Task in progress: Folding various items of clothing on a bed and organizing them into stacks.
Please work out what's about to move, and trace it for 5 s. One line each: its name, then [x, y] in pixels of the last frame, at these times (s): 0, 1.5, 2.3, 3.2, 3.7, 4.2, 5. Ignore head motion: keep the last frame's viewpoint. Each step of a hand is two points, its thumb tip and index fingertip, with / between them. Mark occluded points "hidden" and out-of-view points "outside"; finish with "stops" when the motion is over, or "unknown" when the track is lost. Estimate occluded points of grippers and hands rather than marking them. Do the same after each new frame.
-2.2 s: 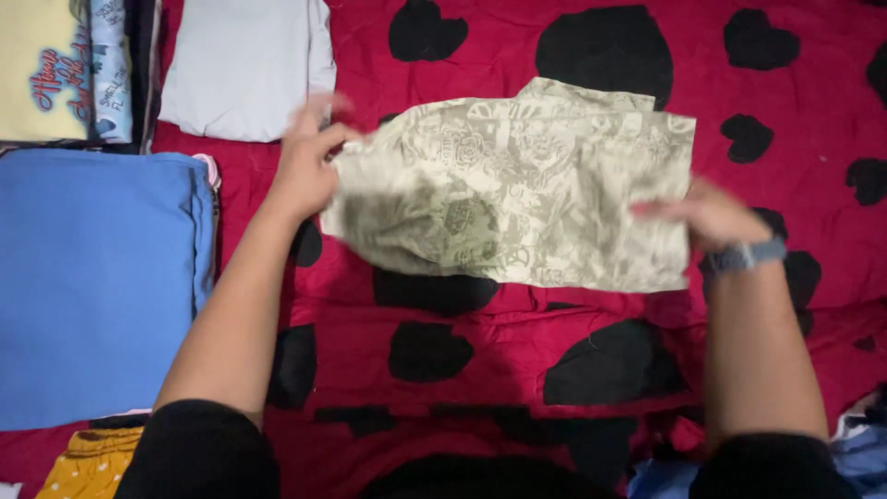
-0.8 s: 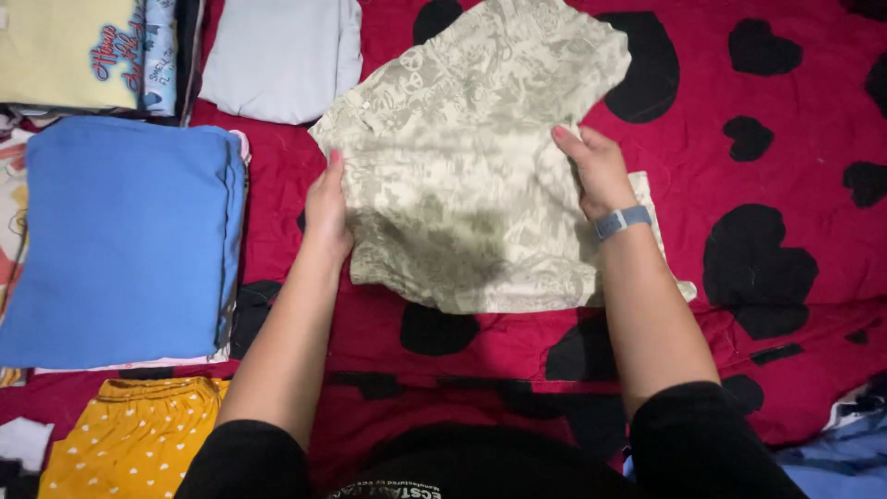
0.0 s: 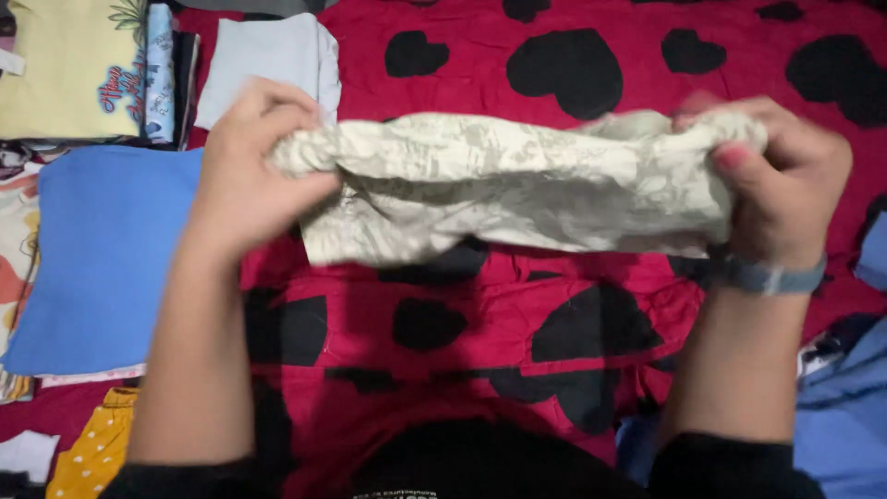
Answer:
beige patterned shorts: [513, 180] [472, 177] [466, 174] [489, 188] [453, 167] [430, 173] [447, 197]
left hand: [335, 172]/[323, 132] [493, 227]/[491, 183] [480, 264]/[487, 247] [517, 213]/[500, 162] [431, 183]/[452, 179] [384, 168]/[367, 149] [460, 221]/[433, 154]
right hand: [680, 143]/[700, 131] [587, 211]/[597, 184] [562, 269]/[566, 225] [621, 215]/[626, 205] [420, 212]/[440, 141] [429, 193]/[430, 172] [492, 117]/[517, 115]

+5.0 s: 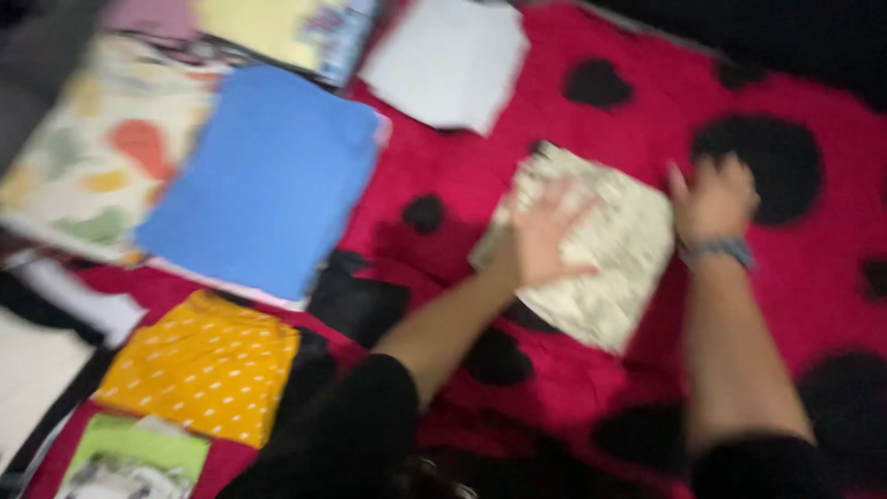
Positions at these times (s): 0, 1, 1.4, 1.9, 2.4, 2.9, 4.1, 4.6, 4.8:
beige patterned shorts: [589, 247] [587, 275] [586, 235] [590, 245] [592, 250] [600, 262] [567, 288] [577, 278] [597, 236]
left hand: [593, 276]/[592, 198] [527, 250]/[517, 226] [504, 235]/[491, 234] [506, 248]/[488, 248] [538, 251]/[518, 216] [548, 224]/[535, 219] [479, 314]/[473, 290] [491, 292]/[509, 292] [524, 189]/[527, 213]
right hand: [663, 177]/[692, 183] [650, 281]/[646, 271] [657, 246]/[638, 242] [664, 244]/[645, 259] [653, 271]/[672, 273] [656, 267]/[674, 267] [606, 382]/[625, 365] [625, 371]/[609, 339] [684, 249]/[667, 235]

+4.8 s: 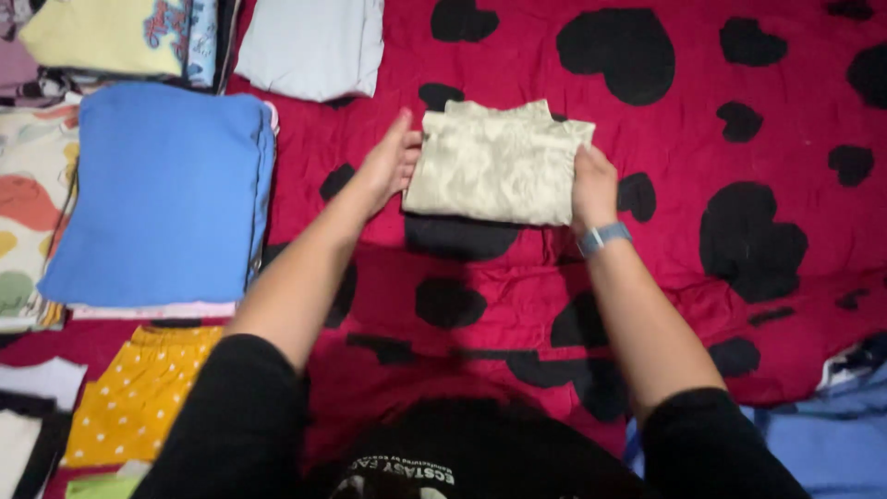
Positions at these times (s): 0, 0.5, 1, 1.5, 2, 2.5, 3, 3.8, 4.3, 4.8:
beige patterned shorts: [496, 166] [509, 149] [507, 158] [488, 172] outside outside outside hidden hidden hidden
left hand: [415, 138]/[427, 162] [446, 113]/[436, 118] [500, 152]/[501, 117] [469, 146]/[475, 149] outside outside outside [658, 283]/[668, 260] [694, 320]/[704, 301] [723, 333]/[742, 315]
right hand: [572, 156]/[556, 148] [564, 144]/[580, 136] [510, 157]/[529, 117] [542, 161]/[556, 149] [531, 171]/[535, 172] [546, 187]/[555, 186] [513, 180]/[530, 171] outside outside outside

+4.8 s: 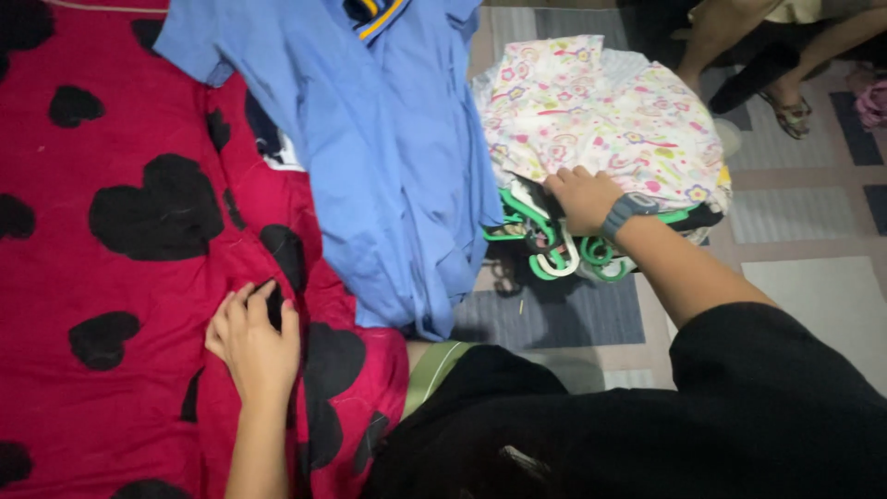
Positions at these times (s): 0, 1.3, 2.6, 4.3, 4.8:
white floral pajama pants: [607, 125] [168, 354] [174, 434] [142, 409] [142, 409]
black clothes hanger: [543, 202] outside outside hidden outside
left hand: [287, 307]/[267, 286] outside outside unknown
right hand: [564, 210]/[551, 188] [140, 478]/[42, 401] outside outside outside

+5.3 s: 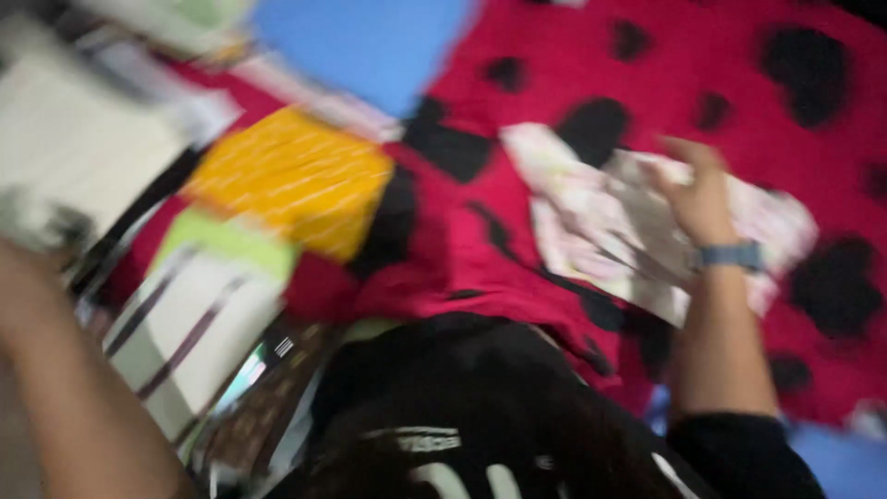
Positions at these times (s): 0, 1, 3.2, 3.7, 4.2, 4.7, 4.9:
white floral pajama pants: [651, 229] [628, 259] [485, 71] [730, 63] [635, 161] [628, 169] [632, 170]
left hand: [115, 163]/[80, 137] [692, 129]/[677, 130] unknown
right hand: [648, 173]/[664, 148] [740, 176]/[755, 172] [625, 291]/[625, 273] outside [817, 321]/[834, 330] [831, 337]/[855, 344] [844, 257]/outside

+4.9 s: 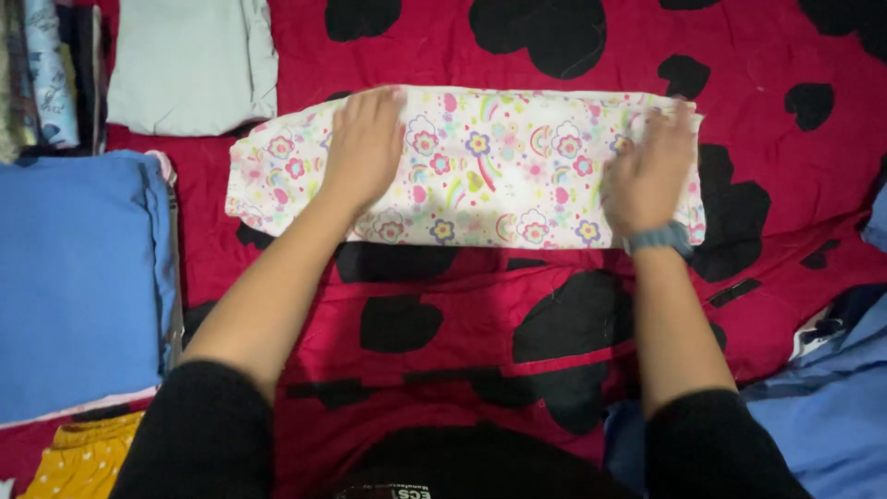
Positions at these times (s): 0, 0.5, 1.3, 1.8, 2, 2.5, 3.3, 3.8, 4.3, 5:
white floral pajama pants: [468, 166] [488, 171] [475, 173] [485, 172] [470, 162] [478, 169] [465, 168] [474, 172] [458, 165] [429, 171]
left hand: [404, 135]/[400, 108] [438, 120]/[436, 104] [301, 160]/[253, 139] [302, 121]/[272, 99] [455, 164]/[416, 107] [474, 179]/[448, 131] [353, 144]/[352, 114] [477, 168]/[449, 127] [472, 162]/[462, 118] [403, 133]/[450, 136]
right hand: [634, 154]/[659, 121] [609, 148]/[633, 107] [664, 166]/[706, 139] [648, 175]/[659, 127] [509, 184]/[543, 122] [473, 225]/[484, 172] [393, 175]/[369, 161] [549, 190]/[587, 171] [490, 201]/[505, 143] [450, 158]/[466, 120]

